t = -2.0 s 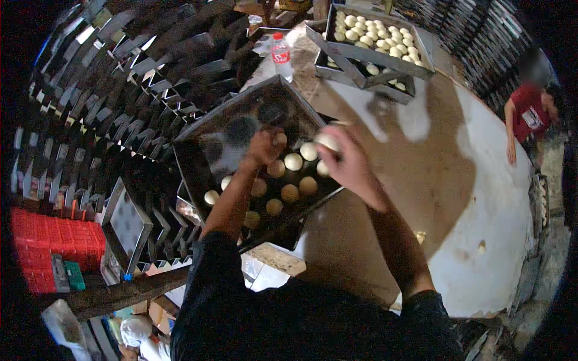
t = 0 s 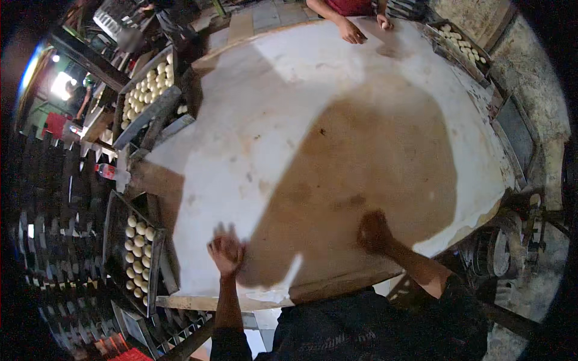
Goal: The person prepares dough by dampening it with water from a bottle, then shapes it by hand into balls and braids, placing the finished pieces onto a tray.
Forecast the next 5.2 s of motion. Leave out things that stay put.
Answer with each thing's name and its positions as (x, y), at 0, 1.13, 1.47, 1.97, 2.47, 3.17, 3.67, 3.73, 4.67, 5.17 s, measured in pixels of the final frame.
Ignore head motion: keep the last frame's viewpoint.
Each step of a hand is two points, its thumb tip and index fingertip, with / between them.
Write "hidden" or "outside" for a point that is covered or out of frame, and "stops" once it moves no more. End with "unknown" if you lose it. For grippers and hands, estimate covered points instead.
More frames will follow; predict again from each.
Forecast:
pale dough ball: (228, 252) (276, 231) (291, 236) (274, 305) (228, 265) (242, 237) (242, 236) (246, 249) (252, 269) (223, 263)
pale dough ball: (371, 231) (289, 223) (306, 225) (301, 184) (352, 244) (319, 210) (320, 209) (322, 217) (270, 260) (338, 229)
left hand: (244, 244)/(231, 229) (284, 233)/(284, 225) (295, 241)/(292, 222) (264, 301)/(273, 290) (236, 257)/(230, 240) (248, 233)/(245, 231) (247, 232)/(247, 227) (250, 242)/(249, 237) (254, 271)/(261, 269) (234, 256)/(228, 246)
right hand: (360, 233)/(362, 224) (290, 236)/(289, 224) (296, 234)/(300, 227) (280, 205)/(285, 189) (338, 251)/(338, 240) (315, 215)/(317, 207) (311, 199)/(316, 196) (310, 205)/(315, 203) (260, 250)/(269, 249) (325, 233)/(330, 229)

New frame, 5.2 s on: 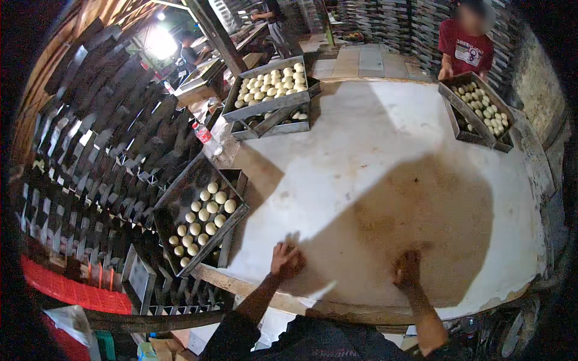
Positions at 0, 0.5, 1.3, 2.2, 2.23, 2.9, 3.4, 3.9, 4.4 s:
pale dough ball: (290, 261) (284, 259) (283, 248) (351, 265) (354, 264) (363, 245) (295, 254) (286, 253) hidden
pale dough ball: (406, 268) (403, 255) (395, 226) (366, 267) (372, 266) (401, 255) (396, 262) (401, 249) (393, 260)
left hand: (304, 259)/(303, 249) (302, 257)/(300, 248) (288, 246)/(289, 239) (354, 263)/(354, 265) (358, 264)/(358, 266) (367, 247)/(370, 242) (310, 253)/(306, 246) (300, 249)/(303, 244) (247, 270)/(250, 259)
right hand: (394, 268)/(399, 265) (393, 253)/(398, 250) (385, 215)/(391, 216) (362, 262)/(362, 265) (366, 262)/(366, 265) (394, 250)/(399, 254) (384, 263)/(389, 257) (394, 244)/(400, 242) (393, 250)/(393, 250)

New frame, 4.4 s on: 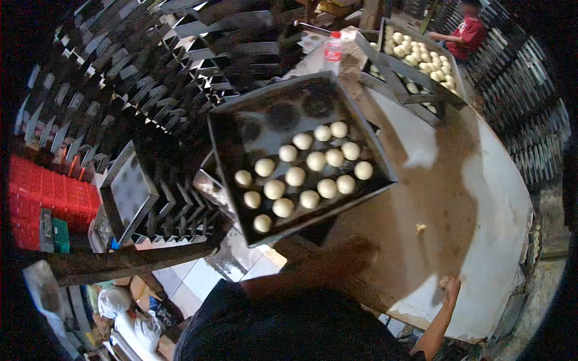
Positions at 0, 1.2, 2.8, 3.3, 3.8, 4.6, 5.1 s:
dark metal tray partly filled with dough balls: (296, 159) (324, 162) (263, 185) (279, 156) (263, 227) (308, 171) (349, 252)
metal tray full of dough balls: (298, 183) (298, 183) (410, 223) (394, 213) (268, 147) (283, 147) (283, 147)
small scrap of dough: (421, 228) (421, 228) (421, 228) (421, 228) (421, 228) (405, 240) (496, 267)
left hand: (358, 262)/(369, 250) (258, 227)/(266, 221) (217, 218)/(222, 216) (276, 209)/(255, 198) (273, 222)/(249, 209) (261, 208)/(243, 201) (306, 305)/(288, 295)
right hand: (450, 275)/(447, 275) (361, 229)/(368, 219) (420, 292)/(419, 291) (444, 279)/(442, 275) (355, 181)/(346, 182) (399, 240)/(407, 230) (490, 268)/(498, 255)

